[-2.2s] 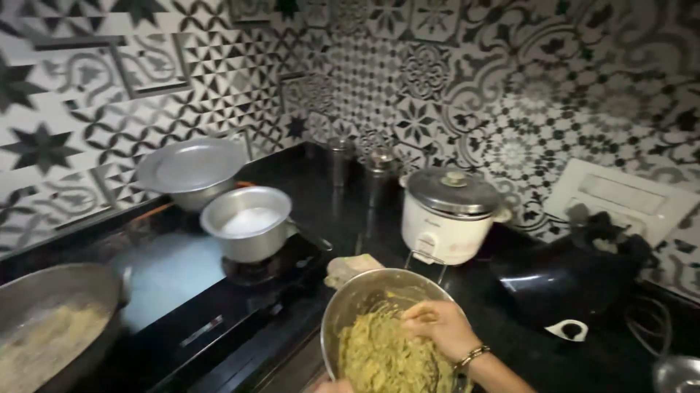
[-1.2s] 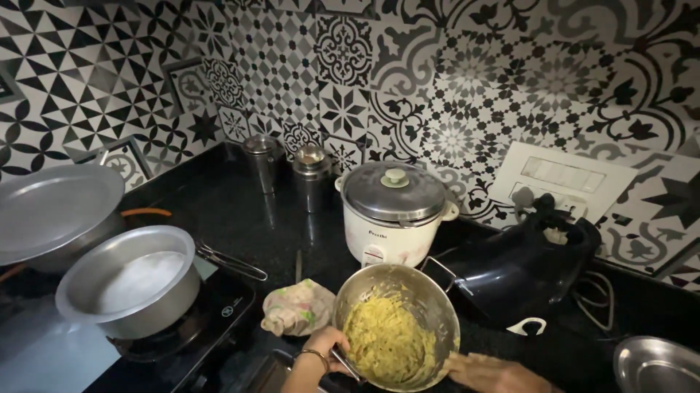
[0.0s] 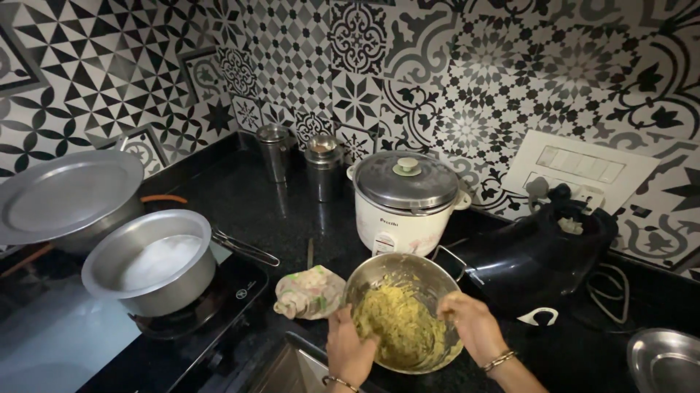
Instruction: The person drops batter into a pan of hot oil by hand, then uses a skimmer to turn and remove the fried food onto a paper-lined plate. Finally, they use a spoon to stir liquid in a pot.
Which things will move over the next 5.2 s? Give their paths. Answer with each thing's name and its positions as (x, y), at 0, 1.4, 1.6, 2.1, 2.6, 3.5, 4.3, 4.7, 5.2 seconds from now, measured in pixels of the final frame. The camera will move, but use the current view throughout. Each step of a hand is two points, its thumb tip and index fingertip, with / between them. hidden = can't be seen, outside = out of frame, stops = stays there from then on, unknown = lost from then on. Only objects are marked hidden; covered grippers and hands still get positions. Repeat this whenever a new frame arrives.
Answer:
steel bowl of yellow batter: (405, 312) (415, 319) (415, 320) (408, 317) (415, 320) (410, 340) hidden hidden hidden
left hand: (372, 333)/(350, 301) (358, 334)/(342, 329) (358, 334)/(343, 332) (354, 333)/(343, 340) (362, 336)/(346, 343) outside unknown
right hand: (453, 306)/(449, 315) (497, 344)/(483, 331) (504, 368)/(471, 330) (446, 340)/(436, 337) (433, 318)/(430, 312) (421, 294)/(414, 290) outside outside outside

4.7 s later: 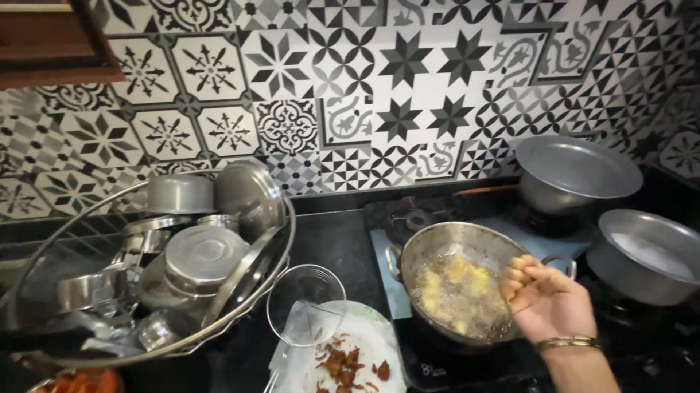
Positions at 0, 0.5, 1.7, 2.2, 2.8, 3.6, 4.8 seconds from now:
wire skimmer with steel handle: hidden hidden (447, 271) (425, 259) (437, 303) (414, 243) (446, 287)
right hand: (530, 273)/(526, 263) (615, 242)/(524, 246) (626, 278)/(606, 267) (620, 279)/(602, 269) (622, 281)/(603, 272) (623, 285)/(604, 276) (588, 290)/(578, 277)

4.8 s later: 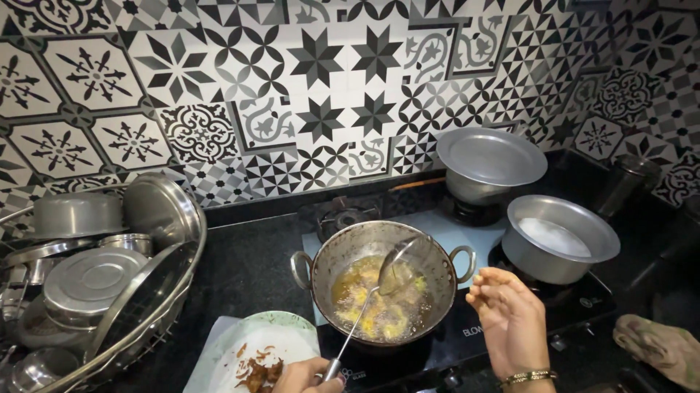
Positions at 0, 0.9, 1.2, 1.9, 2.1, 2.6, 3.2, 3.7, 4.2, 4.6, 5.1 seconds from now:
wire skimmer with steel handle: (374, 290) (345, 275) (352, 285) (361, 299) stops
left hand: (335, 382)/(334, 374) (328, 361)/(318, 346) (323, 362)/(319, 344) (356, 327)/(329, 292) (416, 327)/(401, 291) outside/(446, 380) outside outside outside outside outside
right hand: (492, 286)/(483, 274) (499, 284)/(490, 275) (498, 285)/(490, 276) (457, 285)/(455, 276) (496, 277)/(483, 268) (558, 334)/(553, 329) outside outside outside outside outside

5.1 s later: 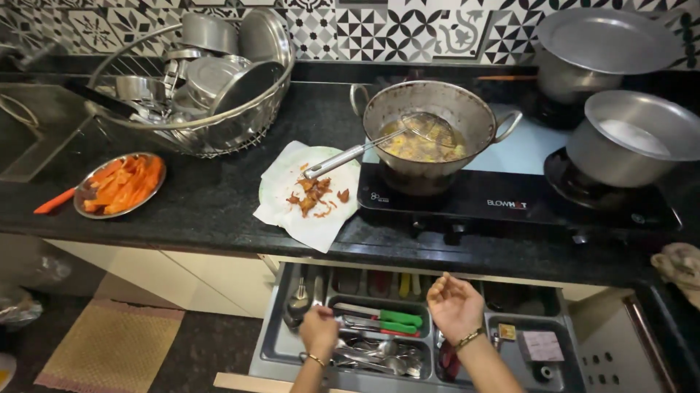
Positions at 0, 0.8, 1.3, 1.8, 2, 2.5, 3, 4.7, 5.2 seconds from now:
large steel serving spoon: hidden (304, 295) (303, 299) (294, 299) (288, 293) (360, 290) (411, 340) (540, 256) (656, 86)
left hand: (339, 325)/(332, 316) (310, 318)/(308, 293) (311, 315)/(312, 313) (290, 306)/(288, 300) (288, 276)/(291, 280) (361, 271)/(365, 281) (422, 346)/(432, 345) (539, 273)/(565, 267) (655, 120)/(660, 104)
right hand: (454, 277)/(447, 275) (418, 325)/(407, 324) (412, 320)/(403, 319) (418, 321)/(406, 316) (427, 298)/(418, 293) (460, 266)/(452, 262) (487, 300)/(479, 294) (690, 252)/(679, 244) outside

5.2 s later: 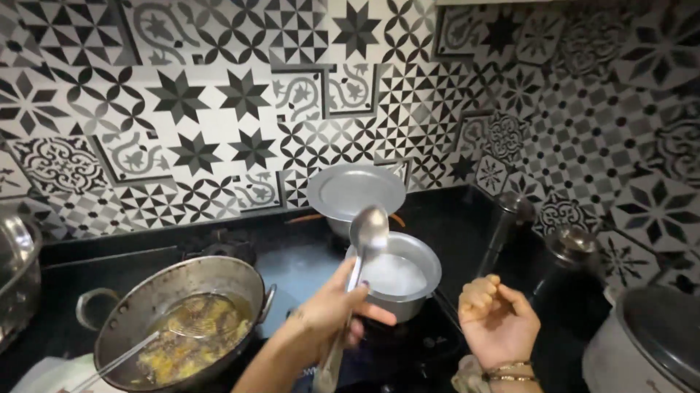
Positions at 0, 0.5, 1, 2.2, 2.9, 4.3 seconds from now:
large steel serving spoon: (360, 260) (388, 262) (367, 270) hidden (390, 280) (383, 250)
left hand: (364, 294)/(373, 269) (374, 256)/(377, 255) (360, 257)/(365, 252) (378, 251)/(380, 253) (379, 275)/(374, 274) (356, 256)/(355, 255)
right hand: (506, 288)/(500, 283) (492, 252)/(489, 250) (497, 245)/(494, 242) (475, 242)/(467, 242) stops

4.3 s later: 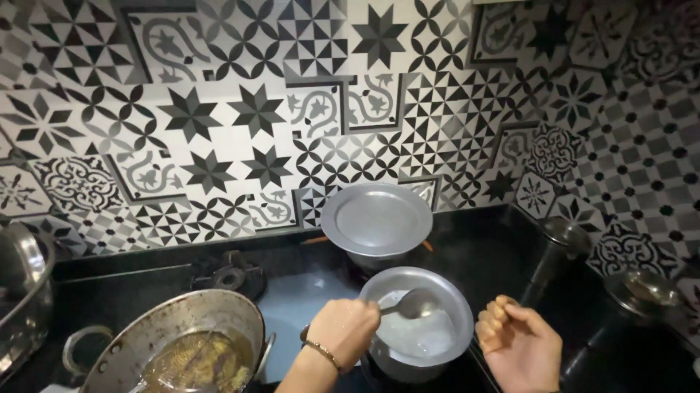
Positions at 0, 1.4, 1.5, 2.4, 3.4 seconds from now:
large steel serving spoon: (398, 308) (425, 263) (448, 285) (331, 361) hidden
left hand: (366, 314)/(365, 313) (403, 295)/(395, 299) (421, 323)/(422, 326) outside (359, 237)/(349, 244)
right hand: (513, 304)/(503, 301) (544, 315)/(532, 312) (558, 311)/(544, 306) (540, 315)/(527, 311) (538, 315)/(529, 310)

